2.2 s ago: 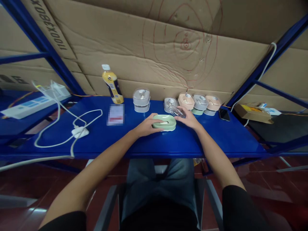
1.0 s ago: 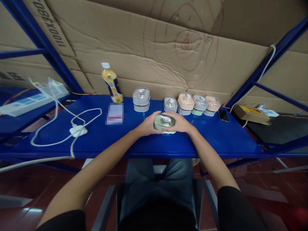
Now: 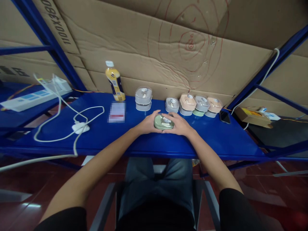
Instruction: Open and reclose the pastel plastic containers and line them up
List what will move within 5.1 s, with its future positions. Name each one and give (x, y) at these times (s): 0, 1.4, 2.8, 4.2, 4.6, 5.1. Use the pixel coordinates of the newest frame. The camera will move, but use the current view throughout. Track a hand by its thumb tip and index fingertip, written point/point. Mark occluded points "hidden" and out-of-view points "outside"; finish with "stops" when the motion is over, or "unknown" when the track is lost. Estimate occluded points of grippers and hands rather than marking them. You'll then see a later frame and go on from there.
green plastic container: (164, 123) (169, 96) (174, 99) stops
grey plastic container: (143, 96) (142, 95) (164, 121) (161, 116) (165, 122) (165, 123)
clear plastic lid: hidden hidden (165, 119) (178, 112) (166, 120) (165, 121)
left hand: (163, 133)/(161, 110) (150, 109)/(147, 103) (161, 130)/(163, 110) (160, 124)/(160, 111) (165, 134)/(162, 110) (164, 133)/(163, 112)
right hand: (162, 134)/(161, 115) (163, 102)/(173, 91) (163, 131)/(163, 108) (171, 118)/(174, 106) (163, 131)/(163, 113) (161, 133)/(161, 114)

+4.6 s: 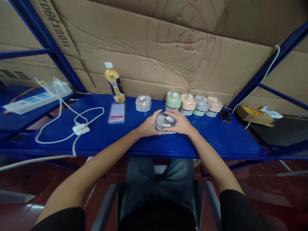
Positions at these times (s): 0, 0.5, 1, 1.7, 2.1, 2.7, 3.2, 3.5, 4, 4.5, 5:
grey plastic container: (165, 123) (164, 123) (157, 119) (162, 104) stops
grey plastic container: (143, 103) (143, 103) (143, 103) (144, 101) (143, 102) (145, 102) (141, 111) (163, 128) (167, 126) (161, 118) (166, 123)
clear plastic lid: (166, 120) (165, 121) (157, 118) hidden hidden hidden hidden hidden hidden hidden hidden
clear plastic lid: hidden hidden hidden hidden hidden hidden hidden (163, 125) (169, 119) (184, 115) (182, 116)
left hand: (165, 134)/(162, 110) (164, 134)/(163, 112) (159, 130)/(155, 115) (153, 108)/(149, 100) (147, 108)/(137, 100) (152, 107)/(147, 95) (148, 118)/(148, 110) (156, 139)/(162, 116) (164, 135)/(164, 114) (158, 124)/(158, 121) (164, 131)/(163, 115)
right hand: (163, 131)/(163, 113) (162, 133)/(161, 115) (161, 127)/(165, 109) (168, 117)/(170, 111) (170, 116)/(172, 112) (171, 115)/(173, 113) (171, 116)/(171, 114) (162, 134)/(161, 113) (169, 125)/(169, 112) (181, 122)/(182, 112) (177, 124)/(176, 109)

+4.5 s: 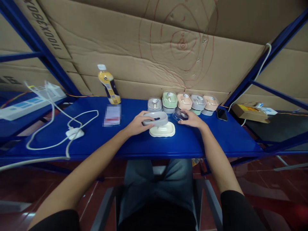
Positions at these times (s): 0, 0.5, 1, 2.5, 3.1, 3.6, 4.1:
green plastic container: (169, 99) (169, 99) (169, 99) (169, 99) (167, 99) (153, 98) (152, 98)
grey plastic container: (154, 105) (154, 105) (154, 105) (154, 105) (153, 109) (139, 108) (136, 110)
grey plastic container: (156, 119) (161, 124) (165, 127) (155, 99) (152, 99) (138, 98) (137, 98)
grey plastic container: (168, 110) (168, 110) (168, 110) (168, 110) (166, 110) (153, 109) (152, 109)
peach plastic container: (184, 101) (184, 101) (184, 101) (184, 101) (181, 101) (168, 100) (167, 100)
grey plastic container: (183, 112) (183, 112) (183, 112) (183, 112) (179, 112) (167, 111) (165, 111)
grey plastic container: (198, 102) (198, 102) (198, 102) (198, 102) (194, 102) (183, 101) (182, 101)
green plastic container: (196, 112) (196, 112) (196, 112) (196, 112) (192, 112) (180, 111) (178, 112)
peach plastic container: (211, 103) (211, 103) (211, 103) hidden (207, 102) (195, 101) (196, 101)
grey plastic container: (207, 112) (207, 112) (207, 112) (207, 112) (203, 111) (192, 111) (187, 108)
clear plastic lid: (180, 116) (178, 116) (166, 124) hidden hidden hidden hidden
left hand: (154, 125)/(155, 122) (160, 132)/(159, 116) (163, 137)/(162, 114) (160, 100)/(148, 95) (154, 102)/(147, 97) (140, 101)/(133, 96) (139, 99)/(129, 93)
right hand: (178, 122)/(179, 112) (174, 125)/(172, 110) (163, 135)/(159, 117) unknown

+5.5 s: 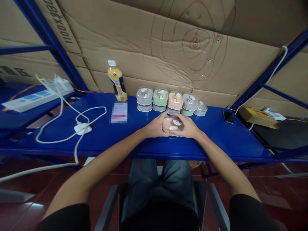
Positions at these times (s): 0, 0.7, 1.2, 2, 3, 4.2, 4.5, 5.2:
peach plastic container: (172, 124) (165, 116) (170, 120) (174, 126) (173, 127) (212, 109) stops
grey plastic container: (201, 109) (201, 109) (201, 109) (201, 109) (201, 109) (201, 109) (201, 110) (199, 127)
clear plastic lid: (175, 123) (193, 116) (191, 115) (176, 124) (174, 126) hidden hidden hidden
left hand: (170, 135)/(170, 112) (161, 120)/(161, 119) (168, 127)/(168, 116) (172, 139)/(172, 113) (171, 140)/(171, 114) (170, 132)/(171, 123) (170, 132)/(171, 124) (170, 137)/(172, 119)
right hand: (170, 133)/(171, 114) (189, 123)/(189, 112) (185, 122)/(184, 108) (170, 133)/(168, 117) (171, 136)/(169, 118) (207, 115)/(219, 108) (200, 117)/(201, 105) (191, 128)/(197, 120)

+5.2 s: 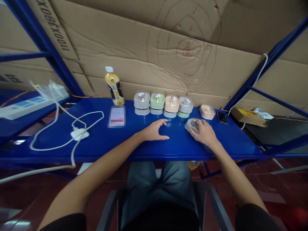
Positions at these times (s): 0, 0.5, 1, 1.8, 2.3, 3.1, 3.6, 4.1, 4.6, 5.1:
grey plastic container: (186, 105) (186, 105) (186, 105) (186, 105) (186, 105) (186, 105) (186, 105) (186, 104) (190, 98) (168, 128)
grey plastic container: (193, 126) (167, 127) (171, 129) (159, 118) (170, 127) (172, 129) (198, 118) (197, 116) (196, 113) (195, 111)
clear plastic lid: hidden (168, 125) (184, 121) (189, 122) (170, 125) (172, 127) hidden hidden hidden hidden
left hand: (168, 139)/(169, 122) (167, 138)/(167, 116) (168, 139)/(171, 127) (158, 125)/(158, 121) (169, 138)/(166, 116) (167, 137)/(165, 117) (166, 131)/(165, 119) (165, 131)/(165, 119) (167, 132)/(165, 117) (166, 138)/(165, 116)
right hand: (188, 129)/(193, 121) (164, 138)/(165, 120) (181, 127)/(183, 118) (185, 127)/(189, 118) (167, 137)/(167, 119) (174, 138)/(173, 122) (193, 122)/(204, 117) (186, 109)/(192, 104) (187, 105)/(198, 97) (172, 140)/(168, 119)

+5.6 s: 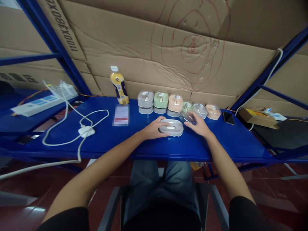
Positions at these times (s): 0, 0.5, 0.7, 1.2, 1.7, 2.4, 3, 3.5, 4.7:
grey plastic container: (171, 127) (160, 118) (163, 118) (171, 128) (170, 127) (213, 100) (216, 106) stops
green plastic container: (187, 108) (187, 108) (187, 108) (187, 108) (187, 108) (187, 108) (187, 108) (190, 122) (164, 119)
clear plastic lid: (188, 117) (190, 124) (191, 122) (171, 126) (170, 125) hidden hidden hidden hidden
left hand: (170, 136)/(172, 125) (159, 122)/(158, 120) (162, 123)/(161, 119) (169, 139)/(168, 115) (169, 138)/(168, 116) (168, 131)/(167, 117) (168, 131)/(168, 118) (169, 133)/(169, 119) (163, 124)/(164, 119)
right hand: (184, 123)/(186, 113) (188, 130)/(189, 118) (188, 128)/(189, 117) (168, 137)/(168, 119) (168, 137)/(168, 119) (208, 104)/(221, 99) (194, 108)/(198, 100) (184, 122)/(192, 115) (185, 120)/(186, 114)

